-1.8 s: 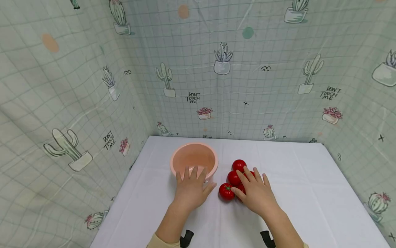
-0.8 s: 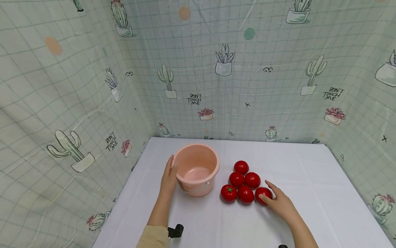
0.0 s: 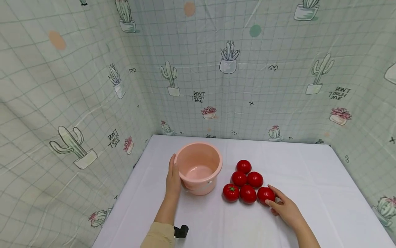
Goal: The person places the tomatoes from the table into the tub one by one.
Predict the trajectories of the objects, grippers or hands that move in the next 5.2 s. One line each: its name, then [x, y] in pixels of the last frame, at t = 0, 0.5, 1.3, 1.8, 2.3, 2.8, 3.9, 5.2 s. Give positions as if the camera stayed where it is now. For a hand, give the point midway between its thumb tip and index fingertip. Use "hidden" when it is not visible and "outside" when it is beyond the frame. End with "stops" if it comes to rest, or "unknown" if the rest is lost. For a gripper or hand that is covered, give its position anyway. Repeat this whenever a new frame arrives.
red tomato: [265, 196] [265, 196] [261, 176] [250, 160] [231, 152] [209, 151] [191, 163] [190, 171]
right hand: [266, 191] [266, 191] [262, 171] [253, 157] [234, 148] [213, 148] [195, 162] [193, 167]

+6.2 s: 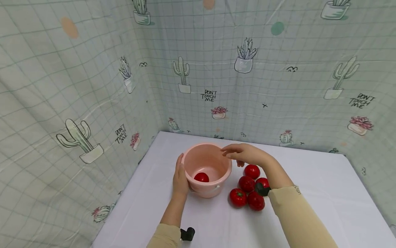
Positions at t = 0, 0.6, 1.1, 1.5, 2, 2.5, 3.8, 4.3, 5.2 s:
red tomato: [262, 184] [262, 184] [262, 184] [262, 184] [262, 184] [265, 186] [267, 181] [267, 174] [254, 156]
right hand: [224, 154] [256, 164] [266, 173] [267, 177] [266, 180] [265, 182] [268, 177] [268, 170] [257, 152]

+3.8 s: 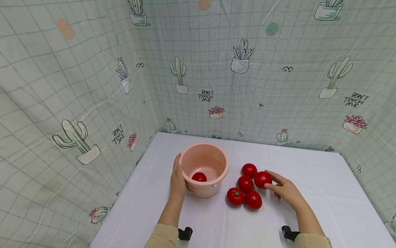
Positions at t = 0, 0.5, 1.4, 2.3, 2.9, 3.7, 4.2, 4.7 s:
red tomato: [263, 180] [263, 173] [251, 155] [232, 144] [211, 146] [198, 158] [197, 164] [194, 176]
right hand: [265, 176] [265, 169] [254, 151] [234, 141] [214, 143] [199, 156] [197, 162] [195, 162]

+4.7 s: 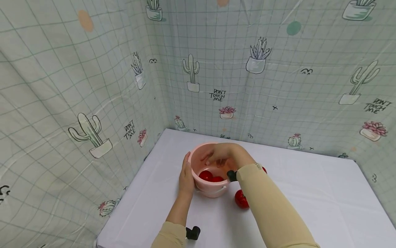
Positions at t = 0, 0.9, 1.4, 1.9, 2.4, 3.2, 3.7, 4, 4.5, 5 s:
right hand: [205, 162] [212, 156] [236, 155] [256, 157] [263, 165] [263, 171] [262, 171] [262, 171] stops

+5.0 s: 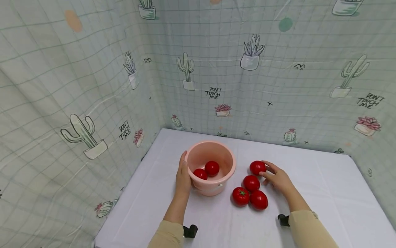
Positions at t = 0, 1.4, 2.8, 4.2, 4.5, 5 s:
red tomato: [257, 168] [238, 138] [205, 158] [213, 178] stops
right hand: [260, 165] [242, 136] [206, 156] [206, 157] [216, 152] [241, 152]

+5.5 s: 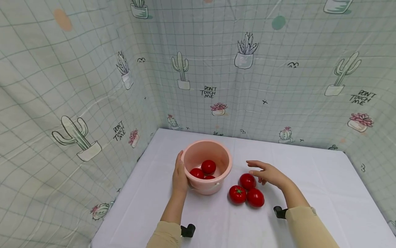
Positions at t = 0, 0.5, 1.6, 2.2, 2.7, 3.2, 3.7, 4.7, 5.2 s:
red tomato: [247, 181] [247, 181] [247, 181] [248, 178] [247, 174] [246, 163] [246, 151] [227, 142] [214, 147]
right hand: [248, 166] [249, 174] [248, 176] [249, 173] [248, 168] [248, 158] [247, 146] [228, 137] [213, 142]

